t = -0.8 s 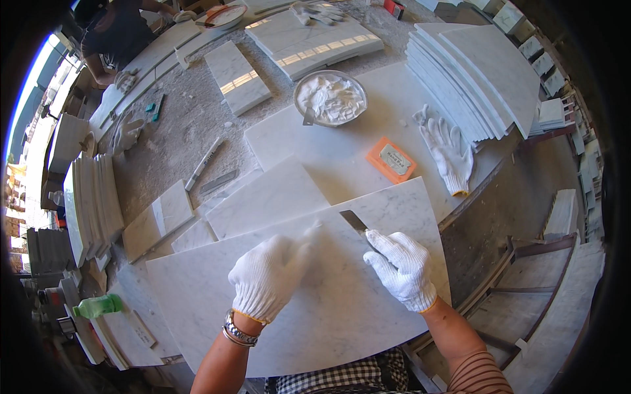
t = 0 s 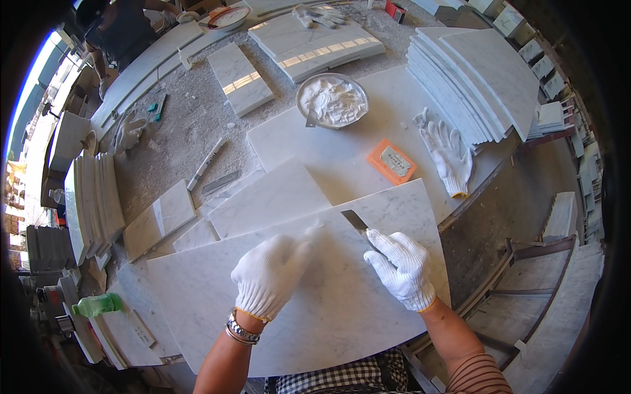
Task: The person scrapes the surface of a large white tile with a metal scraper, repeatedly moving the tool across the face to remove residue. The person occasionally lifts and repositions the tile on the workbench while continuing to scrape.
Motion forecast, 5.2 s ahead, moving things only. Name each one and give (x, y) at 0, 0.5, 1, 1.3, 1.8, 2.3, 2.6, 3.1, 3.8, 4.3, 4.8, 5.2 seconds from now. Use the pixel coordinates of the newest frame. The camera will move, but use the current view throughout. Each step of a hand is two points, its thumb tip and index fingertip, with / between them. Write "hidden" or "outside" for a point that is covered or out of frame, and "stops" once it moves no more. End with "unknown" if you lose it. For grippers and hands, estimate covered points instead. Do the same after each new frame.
metal scraper blade: (357, 223) (364, 135) (356, 126) (375, 137) (437, 228) (437, 251) (431, 262) (357, 288) (266, 288) (245, 289) (248, 293) (244, 286)
small white glue bottle: (310, 236) (287, 251) (290, 254) (294, 280) (419, 278) (421, 275) (402, 314) (207, 323) (255, 330) (223, 329) (220, 329) (225, 320)
left hand: (303, 249)/(288, 250) (289, 263)/(282, 250) (289, 266)/(282, 251) (309, 287)/(295, 272) (413, 293)/(409, 277) (413, 293)/(420, 275) (395, 326)/(406, 307) (218, 326)/(214, 312) (253, 339)/(253, 327) (225, 339)/(216, 326) (227, 338)/(215, 329) (228, 331)/(219, 325)
right hand: (369, 254)/(372, 232) (376, 162)/(377, 143) (366, 149)/(366, 131) (389, 167)/(392, 144) (441, 257)/(451, 238) (438, 279)/(448, 261) (433, 288)/(442, 270) (374, 307)/(370, 295) (293, 308)/(277, 294) (273, 311)/(257, 294) (273, 314)/(259, 298) (270, 311)/(255, 293)

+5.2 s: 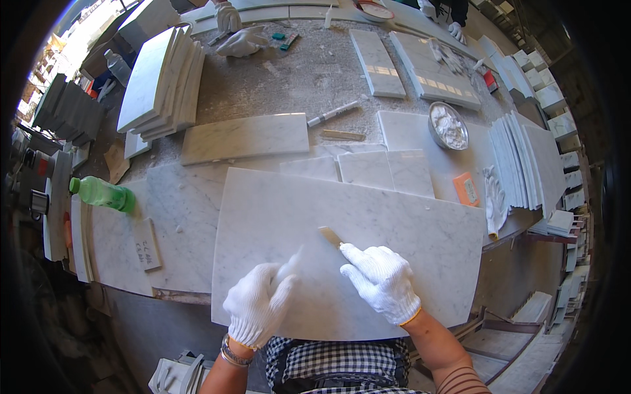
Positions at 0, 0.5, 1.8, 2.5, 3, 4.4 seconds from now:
metal scraper blade: (332, 237) (335, 245) (352, 241) (352, 238) (418, 194) (369, 247)
small white glue bottle: (290, 267) (295, 261) (306, 244) (330, 276) (272, 278) (288, 285)
left hand: (290, 279)/(277, 271) (294, 272)/(281, 265) (303, 255)/(285, 255) (325, 293)/(331, 272) (282, 283)/(273, 269) (293, 294)/(288, 277)
right hand: (347, 270)/(345, 247) (348, 272)/(346, 251) (359, 270)/(365, 249) (360, 267)/(366, 249) (420, 222)/(429, 205) (381, 276)/(385, 256)

